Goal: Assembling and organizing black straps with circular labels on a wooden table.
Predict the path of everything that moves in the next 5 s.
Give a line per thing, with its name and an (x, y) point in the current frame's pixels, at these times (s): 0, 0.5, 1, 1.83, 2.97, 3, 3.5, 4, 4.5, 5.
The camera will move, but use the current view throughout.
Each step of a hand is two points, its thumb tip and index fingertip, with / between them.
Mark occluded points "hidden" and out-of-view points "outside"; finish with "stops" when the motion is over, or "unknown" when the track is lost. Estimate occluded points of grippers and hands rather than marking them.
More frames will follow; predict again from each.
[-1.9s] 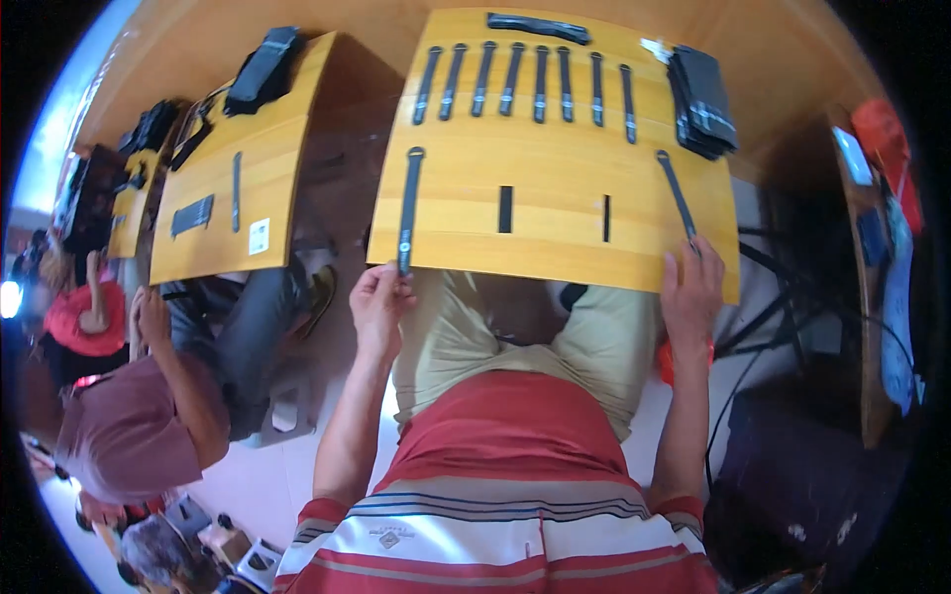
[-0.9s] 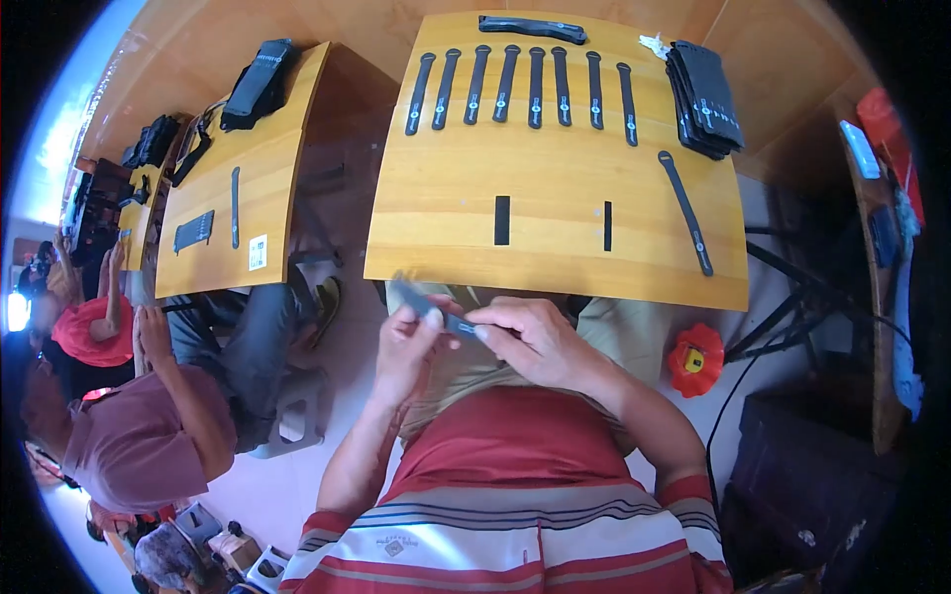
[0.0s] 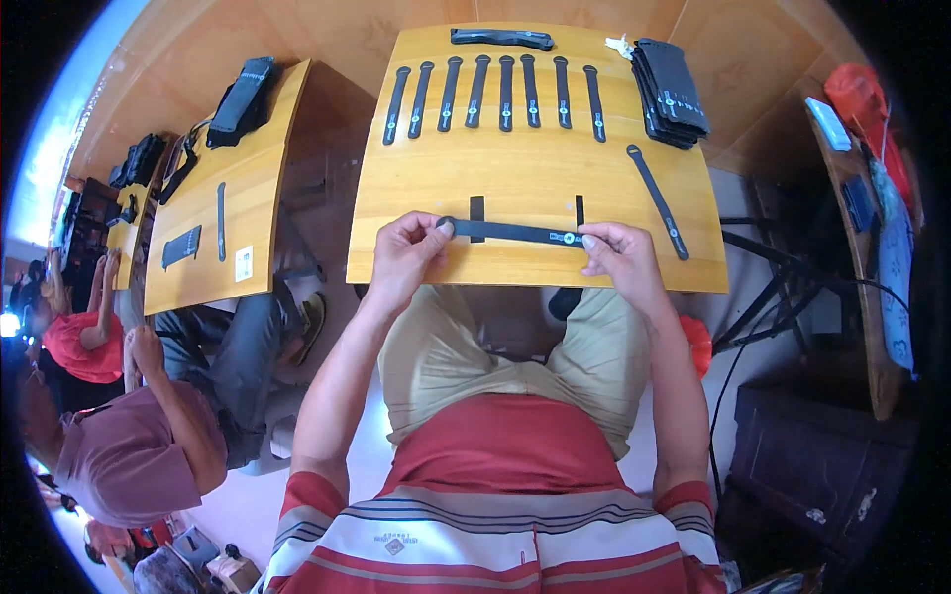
black strap with circular label: (516, 232) (530, 201) stops
left hand: (446, 225)/(446, 229) (460, 194)/(458, 198) (462, 199)/(458, 206) (468, 207)/(462, 211) stops
right hand: (583, 239)/(577, 236) (598, 205)/(594, 200) (598, 205)/(597, 201) stops

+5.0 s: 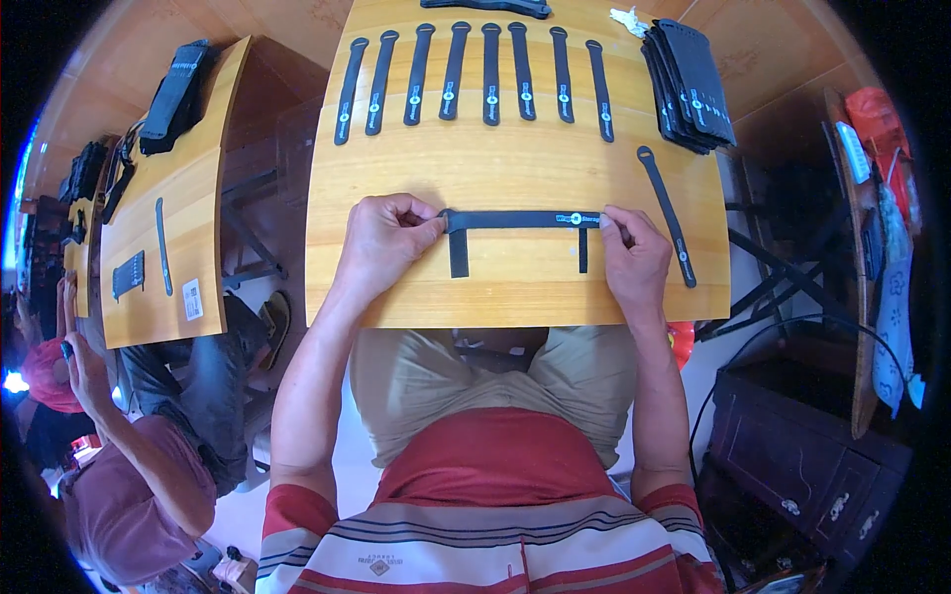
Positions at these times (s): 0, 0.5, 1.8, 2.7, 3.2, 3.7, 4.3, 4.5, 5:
left hand: (441, 223)/(436, 223) (437, 223)/(430, 224) (436, 230)/(442, 218) (430, 243)/(442, 217) (435, 247)/(443, 215) (443, 254)/(438, 216) (468, 268)/(458, 213) stops
right hand: (607, 220)/(607, 211) (605, 221)/(606, 212) (603, 216)/(600, 214) (603, 212)/(601, 212) (602, 212)/(601, 211) (602, 213)/(600, 212) (598, 215)/(601, 215) (530, 234)/(543, 209) (541, 255)/(568, 207)

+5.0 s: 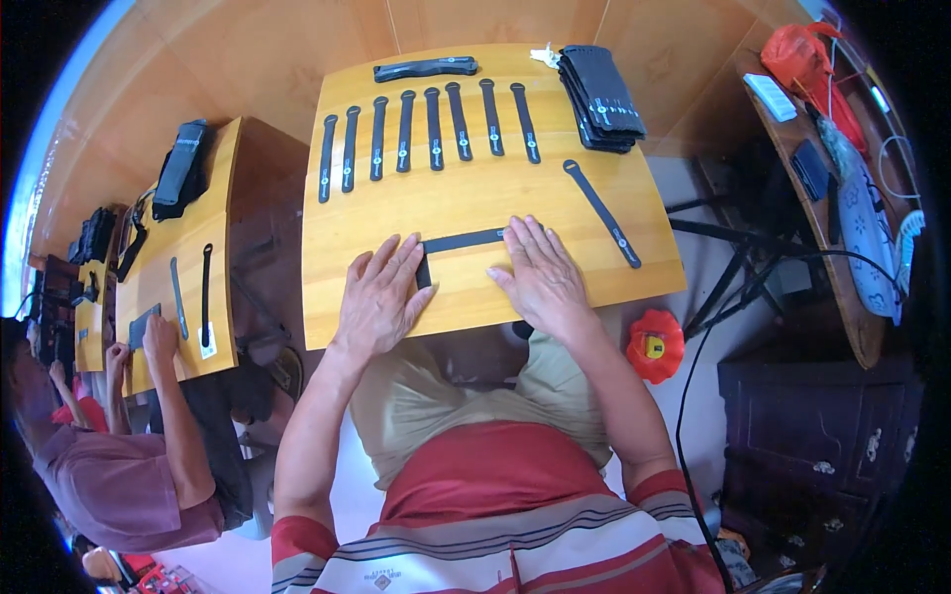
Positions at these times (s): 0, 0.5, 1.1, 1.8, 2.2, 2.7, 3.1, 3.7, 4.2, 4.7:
black strap with circular label: (603, 212) (603, 212) (620, 255) (531, 380) (509, 359) (483, 273) (476, 251) stops
left hand: (428, 288)/(415, 248) (426, 288)/(411, 245) (410, 323)/(405, 305) (509, 363)/(519, 354) (462, 357)/(466, 348) (414, 287)/(416, 285) (406, 261)/(412, 261) (407, 263)/(410, 267) stops
right hand: (495, 269)/(513, 226) (537, 248)/(551, 216) (626, 316)/(628, 291) (563, 398)/(568, 393) (555, 360)/(555, 349) (547, 269)/(549, 256) (550, 247)/(543, 233) (547, 237)/(544, 225) (547, 237)/(546, 231) (547, 241)/(546, 233)

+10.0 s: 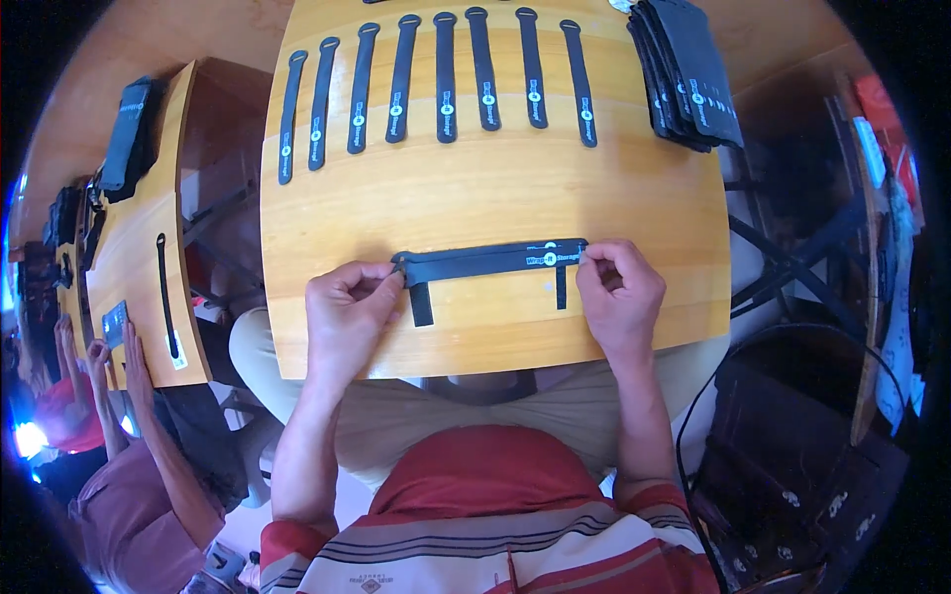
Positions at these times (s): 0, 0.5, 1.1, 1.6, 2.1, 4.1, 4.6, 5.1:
black strap with circular label: (581, 82) (581, 82) (581, 82) (581, 82) (581, 82) (641, 282) (548, 436) (508, 373)
right hand: (588, 258)/(592, 256) (589, 259)/(594, 257) (587, 260)/(586, 251) (581, 262)/(582, 245) (500, 296)/(508, 244) (627, 347)/(643, 332) (565, 470)/(576, 474) (592, 353)/(601, 337)

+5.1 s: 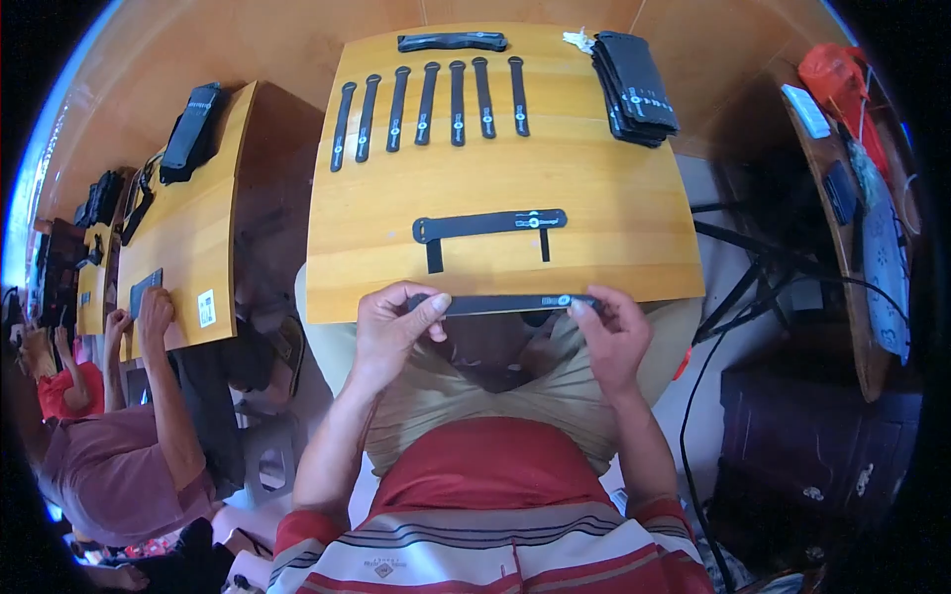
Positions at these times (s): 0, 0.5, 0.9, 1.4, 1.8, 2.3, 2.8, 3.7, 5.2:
black strap with circular label: (502, 303) (489, 241) (488, 229) stops
left hand: (441, 298)/(442, 299) (421, 253)/(424, 251) (421, 241)/(425, 240) (417, 239)/(423, 239) (419, 242)/(423, 242) stops
right hand: (577, 307)/(584, 294) (571, 240)/(570, 227) (570, 231)/(569, 218) (573, 228)/(573, 222) stops

